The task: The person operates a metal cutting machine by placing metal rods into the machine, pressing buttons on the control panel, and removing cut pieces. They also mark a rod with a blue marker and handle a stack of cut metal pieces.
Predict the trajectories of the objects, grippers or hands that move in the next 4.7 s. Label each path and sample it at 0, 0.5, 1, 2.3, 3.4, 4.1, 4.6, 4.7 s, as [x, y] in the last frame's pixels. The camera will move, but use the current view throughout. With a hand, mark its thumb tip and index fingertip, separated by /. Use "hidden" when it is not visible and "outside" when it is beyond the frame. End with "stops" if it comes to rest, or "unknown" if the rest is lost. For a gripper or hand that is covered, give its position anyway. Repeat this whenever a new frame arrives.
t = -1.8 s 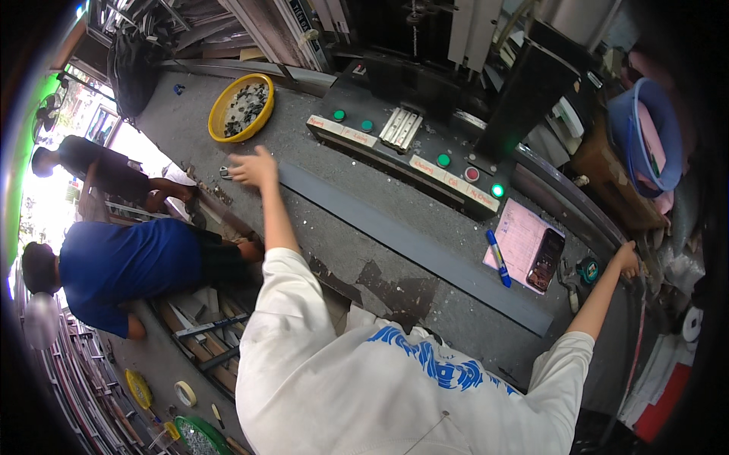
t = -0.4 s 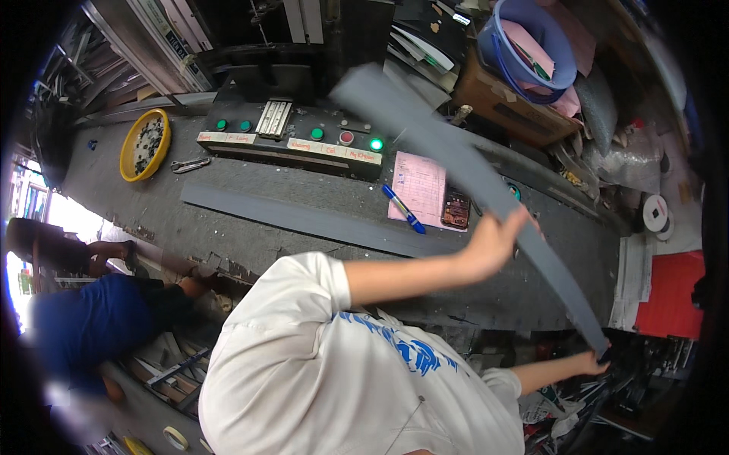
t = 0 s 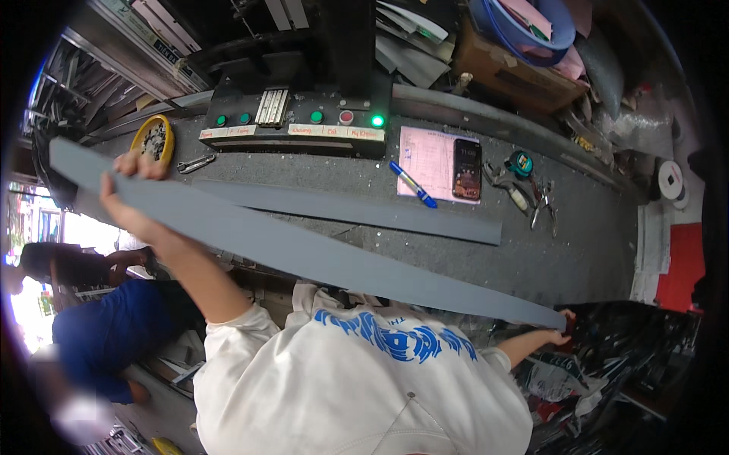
long gray metal strip: [325, 262] [275, 298] [284, 239] [185, 226] stops
shorter gray metal strip: [353, 209] [353, 209] [342, 202] [259, 170] [252, 68] [306, 89] [298, 82] [298, 82]
left hand: [107, 181]/[121, 169] [95, 221]/[103, 225] [147, 197]/[138, 209] [79, 188]/[80, 188] [102, 110]/[101, 114] [152, 103]/[147, 103] [165, 102]/[161, 96] [165, 101]/[161, 96]
right hand: [576, 335]/[578, 312] [581, 304]/[575, 307] [467, 230]/[491, 231] [181, 169]/[171, 168] [194, 73]/[190, 62] [219, 141]/[225, 123] [224, 138]/[234, 118] [224, 138]/[234, 118]

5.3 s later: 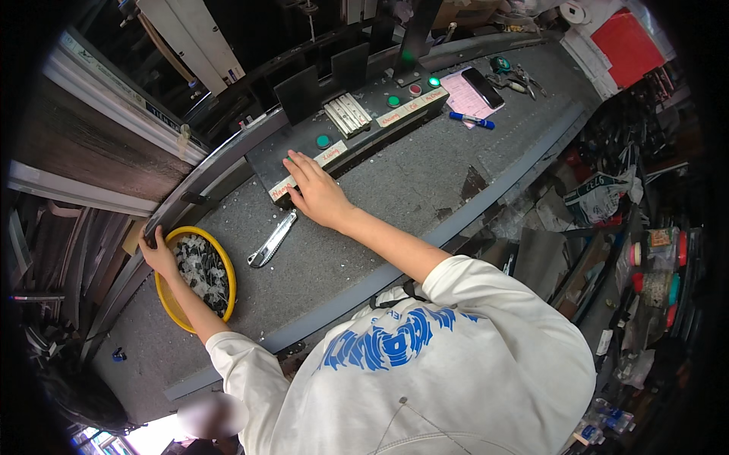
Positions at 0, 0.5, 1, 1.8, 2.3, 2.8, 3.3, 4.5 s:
shorter gray metal strip: [262, 129] [261, 129] [261, 129] [258, 132] [258, 130] [260, 130] [252, 138] [280, 115]
left hand: [156, 226]/[145, 225] [154, 226]/[143, 225] [155, 226]/[143, 225] [156, 224]/[144, 224] [157, 224]/[143, 224] [157, 224]/[144, 223] [155, 226]/[141, 224] [347, 217]/[334, 214]
right hand: [290, 189]/[289, 161] [291, 190]/[289, 161] [291, 191]/[289, 161] [297, 182]/[295, 159] [323, 159]/[322, 140] [416, 102]/[415, 87] [410, 117]/[414, 90] [427, 59]/[421, 42]

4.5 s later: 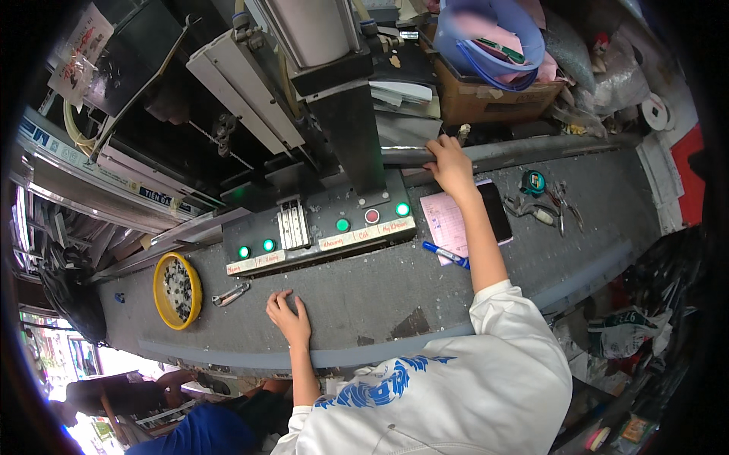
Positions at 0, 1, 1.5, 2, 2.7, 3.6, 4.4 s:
shorter gray metal strip: [237, 214] [222, 217] [222, 217] [222, 217] [239, 208] [252, 202] [251, 199]
left hand: [297, 299]/[288, 292] [245, 302]/[246, 294] [193, 273]/[194, 267] [169, 244]/[158, 238] [166, 235]/[164, 234] [160, 241]/[156, 239] [159, 239]/[155, 237]
right hand: [433, 164]/[429, 142] [280, 247]/[281, 238] [259, 255]/[259, 247] [270, 245]/[270, 237] [368, 171]/[393, 153] [334, 211]/[341, 185] [289, 260]/[284, 236]

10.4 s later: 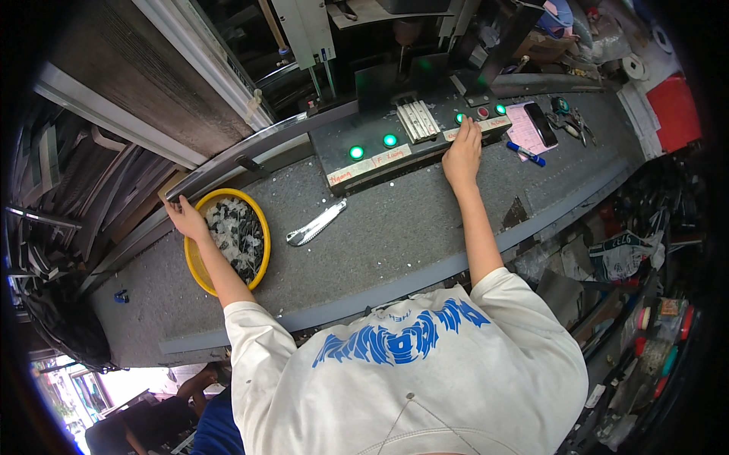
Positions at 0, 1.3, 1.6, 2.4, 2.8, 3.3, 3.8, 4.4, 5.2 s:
shorter gray metal strip: [313, 121] [306, 123] [307, 123] [312, 120] [311, 122] [311, 119] [340, 113] [402, 90] [456, 80]
left hand: [180, 196]/[165, 196] [186, 194]/[167, 196] [185, 194]/[167, 196] [185, 196]/[167, 196] [185, 195]/[167, 195] [178, 192]/[171, 196] [265, 138]/[255, 140] [268, 144]/[260, 135] [344, 124]/[325, 108]
right hand: [457, 143]/[466, 116] [396, 168]/[395, 136] [396, 168]/[395, 136] [387, 168]/[387, 139] [363, 176]/[360, 149] [361, 179]/[358, 149] stops

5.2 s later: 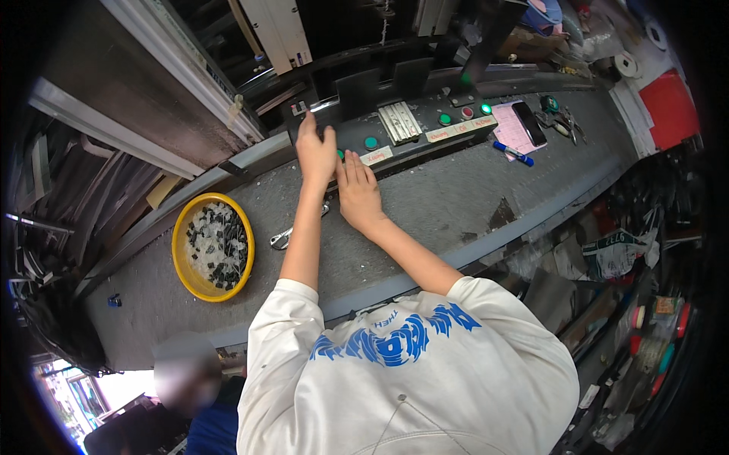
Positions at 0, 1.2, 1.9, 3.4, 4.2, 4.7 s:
left hand: [327, 127]/[308, 111] [343, 120]/[327, 100] [313, 170]/[309, 155] [315, 175]/[320, 171] [315, 175]/[320, 172] unknown
right hand: [345, 186]/[340, 155] [345, 181]/[343, 155] [378, 164]/[375, 139] [441, 144]/[447, 117] stops

